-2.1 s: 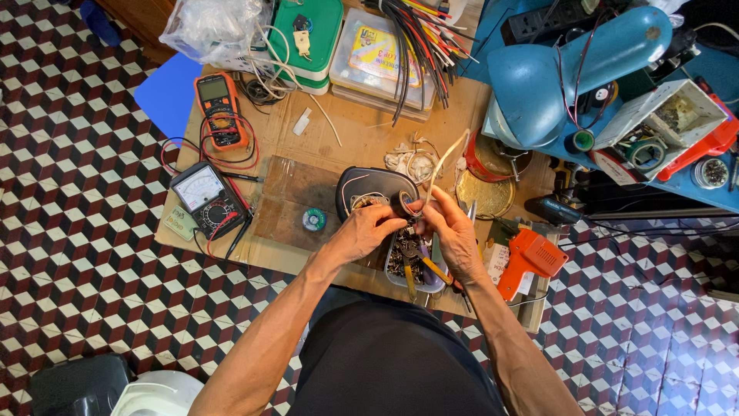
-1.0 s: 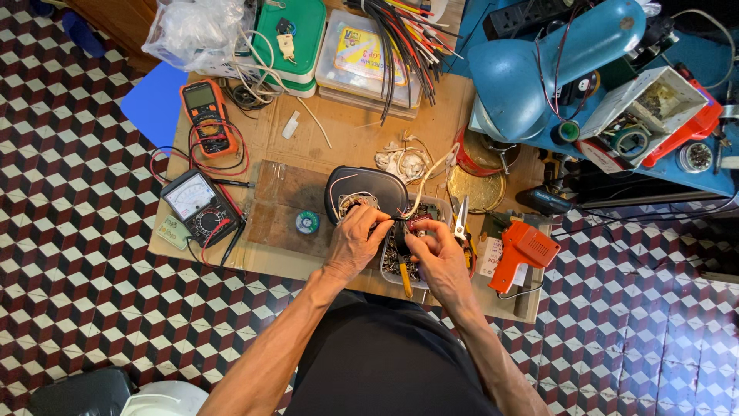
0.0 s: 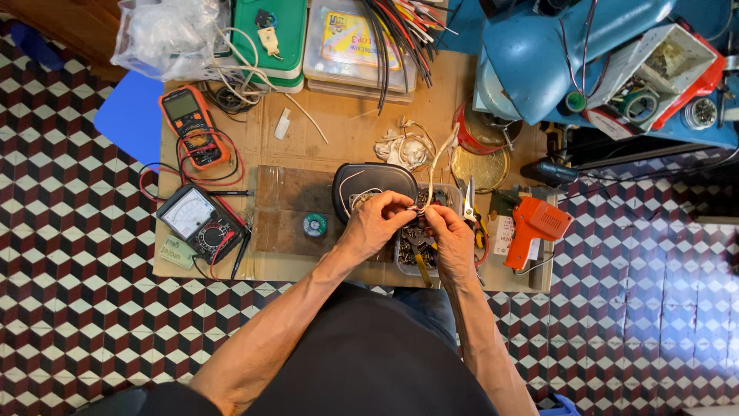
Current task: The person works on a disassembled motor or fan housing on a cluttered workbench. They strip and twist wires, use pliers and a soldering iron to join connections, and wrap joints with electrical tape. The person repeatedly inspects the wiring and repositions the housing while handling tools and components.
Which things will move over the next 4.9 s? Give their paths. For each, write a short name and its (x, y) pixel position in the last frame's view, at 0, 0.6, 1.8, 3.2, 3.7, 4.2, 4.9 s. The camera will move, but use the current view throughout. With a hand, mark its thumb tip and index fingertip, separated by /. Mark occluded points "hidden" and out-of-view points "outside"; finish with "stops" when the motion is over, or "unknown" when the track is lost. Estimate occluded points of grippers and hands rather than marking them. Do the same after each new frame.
red-handled scissors: (470, 214) (470, 214) (501, 269) (447, 238) (488, 256) (482, 212) (486, 216)
cream sleeved wire lead: (435, 162) (436, 164) (423, 162) (424, 161) (420, 165) (420, 165) (450, 182)
left hand: (412, 215)/(409, 205) (416, 210)/(414, 206) (408, 205)/(407, 207) (408, 208)/(406, 209) (338, 146)/(343, 163) (387, 190)/(382, 184) (418, 228)/(415, 221)
right hand: (431, 213)/(424, 209) (442, 216)/(430, 214) (491, 291)/(475, 289) (442, 245)/(429, 276) (480, 259)/(476, 284) (466, 223)/(465, 221) (434, 206)/(427, 201)

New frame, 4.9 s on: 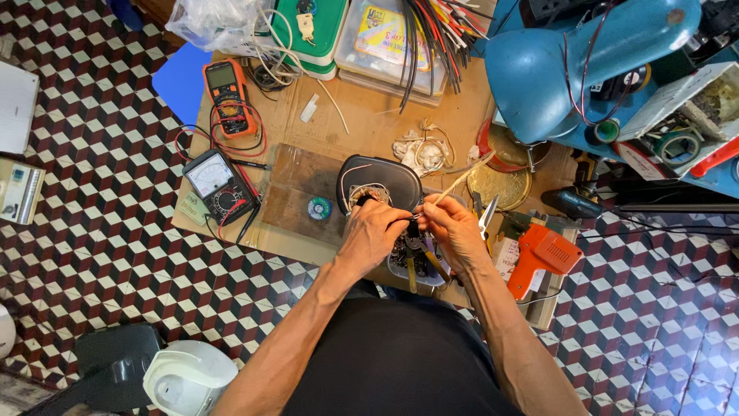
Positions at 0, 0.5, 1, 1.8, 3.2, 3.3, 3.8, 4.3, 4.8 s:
left hand: (406, 224)/(406, 216) (405, 216)/(406, 211) (411, 212)/(410, 210) (411, 209)/(412, 208) (407, 210)/(413, 210) stops
right hand: (431, 206)/(426, 200) (433, 209)/(429, 203) (432, 208)/(431, 203) (433, 207)/(433, 202) (435, 203)/(429, 203) (431, 213)/(423, 210) (410, 236)/(419, 238) (442, 206)/(420, 214) (420, 221)/(411, 212)

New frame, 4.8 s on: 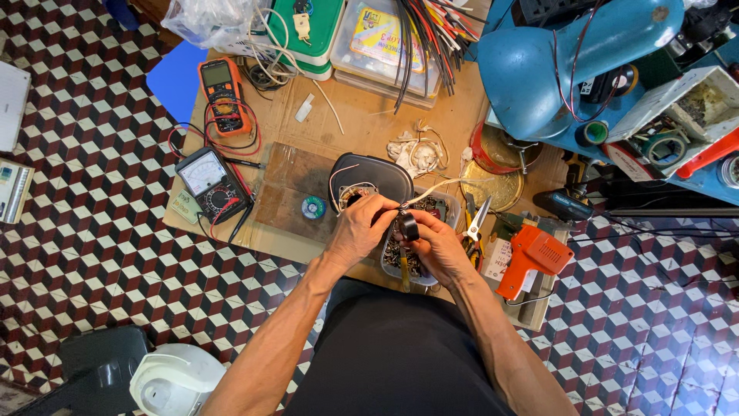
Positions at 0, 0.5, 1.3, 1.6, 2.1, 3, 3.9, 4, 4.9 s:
black electrical tape roll: (408, 226) (404, 212) (402, 204) (407, 208) (406, 220) (418, 232) (407, 215) (405, 212) (407, 196)
cream sleeved wire lead: (439, 185) (440, 178) (446, 195) (452, 192) (444, 190) (446, 198) (442, 179) (439, 179) hidden
left hand: (394, 213)/(392, 208) (392, 214)/(391, 208) (398, 222)/(387, 213) (398, 222)/(394, 210) (395, 213)/(395, 207) (402, 221)/(405, 215) (403, 230)/(402, 217) (409, 236)/(401, 218) (399, 210)/(401, 209)
right hand: (412, 224)/(403, 215) (422, 213)/(407, 212) (414, 201)/(421, 206) (426, 202)/(422, 199) (412, 216)/(404, 207) (426, 225)/(417, 222) (419, 234)/(413, 220) (419, 234)/(416, 215) (412, 215)/(413, 209)

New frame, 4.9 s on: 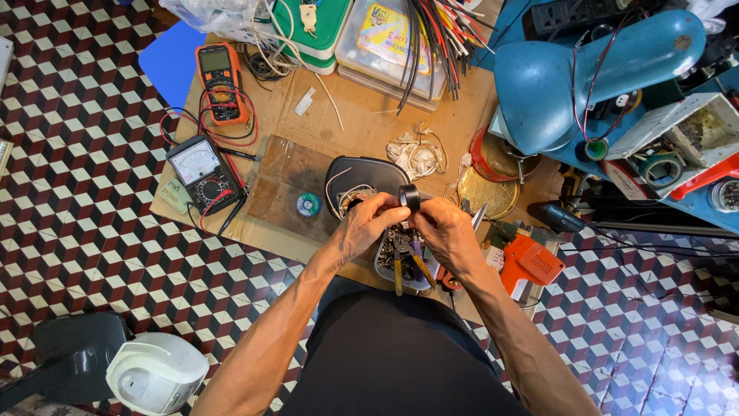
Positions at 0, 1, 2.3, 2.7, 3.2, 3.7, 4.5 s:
black electrical tape roll: (409, 198) (409, 198) (405, 208) (407, 218) (415, 231) (413, 231) (420, 212)
left hand: (401, 212)/(401, 211) (399, 220)/(398, 220) (404, 207)/(403, 191) (405, 221)/(407, 204) (406, 220)/(412, 213) (402, 213)/(407, 215) (401, 223)/(404, 222)
right hand: (413, 218)/(414, 212) (416, 218)/(411, 221) (419, 228)/(419, 221) (427, 227)/(425, 219) (431, 228)/(424, 212) (431, 234)/(429, 213) (420, 228)/(424, 214)

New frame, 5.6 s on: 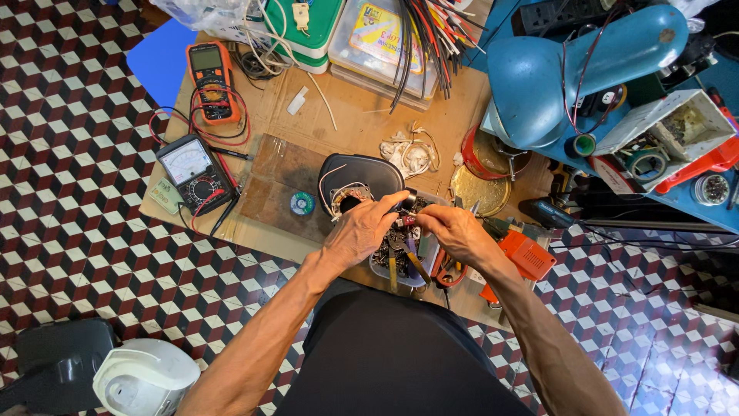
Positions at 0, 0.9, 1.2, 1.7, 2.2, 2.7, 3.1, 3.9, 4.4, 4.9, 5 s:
black electrical tape roll: (408, 200) (406, 227) (407, 223) (403, 225) (405, 228) (408, 226) (420, 202) (410, 206) (406, 230) (423, 205) (424, 202)
left hand: (395, 218)/(405, 194) (401, 218)/(405, 212) (401, 214)/(404, 209) (403, 213)/(403, 208) (402, 212)/(405, 209) (400, 208)/(403, 206) (399, 210)/(403, 209) (403, 221)/(404, 206) (401, 212)/(401, 212) stops
right hand: (423, 219)/(420, 222) (427, 225)/(423, 215) (426, 223)/(424, 213) (425, 222)/(424, 212) (423, 221)/(424, 211) (411, 246)/(408, 225) (419, 215)/(418, 213) (422, 191)/(432, 212) (412, 251)/(411, 224) (428, 206)/(424, 214) (430, 195)/(426, 212)

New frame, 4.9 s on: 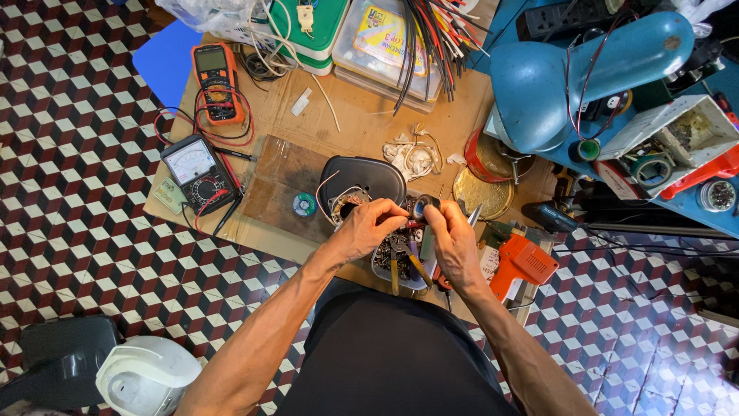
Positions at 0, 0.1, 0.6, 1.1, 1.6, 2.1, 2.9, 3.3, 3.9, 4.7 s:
black electrical tape roll: (425, 209) (425, 206) (415, 212) (418, 231) (418, 211) (410, 239) (412, 233) (411, 224) (420, 216) (404, 233)
motor stator with copper windings: (350, 209) (350, 209) (350, 209) (350, 209) (350, 209) (350, 209) (350, 209) (349, 221) (357, 195) (360, 191)
left hand: (402, 219)/(403, 218) (403, 222)/(403, 219) (409, 223)/(410, 211) (405, 215)/(407, 216) (402, 248)/(418, 203) (419, 260)/(418, 205) (307, 241)/(313, 234) (362, 245)/(336, 196) (351, 215)/(359, 166) (413, 237)/(402, 229)
right hand: (430, 210)/(426, 218) (432, 199)/(428, 216) (432, 193)/(433, 214) (423, 251)/(422, 223) (432, 235)/(427, 227) (427, 229)/(422, 227) (432, 228)/(426, 232) (430, 219)/(426, 226) (429, 222)/(425, 232) (428, 232)/(422, 236)

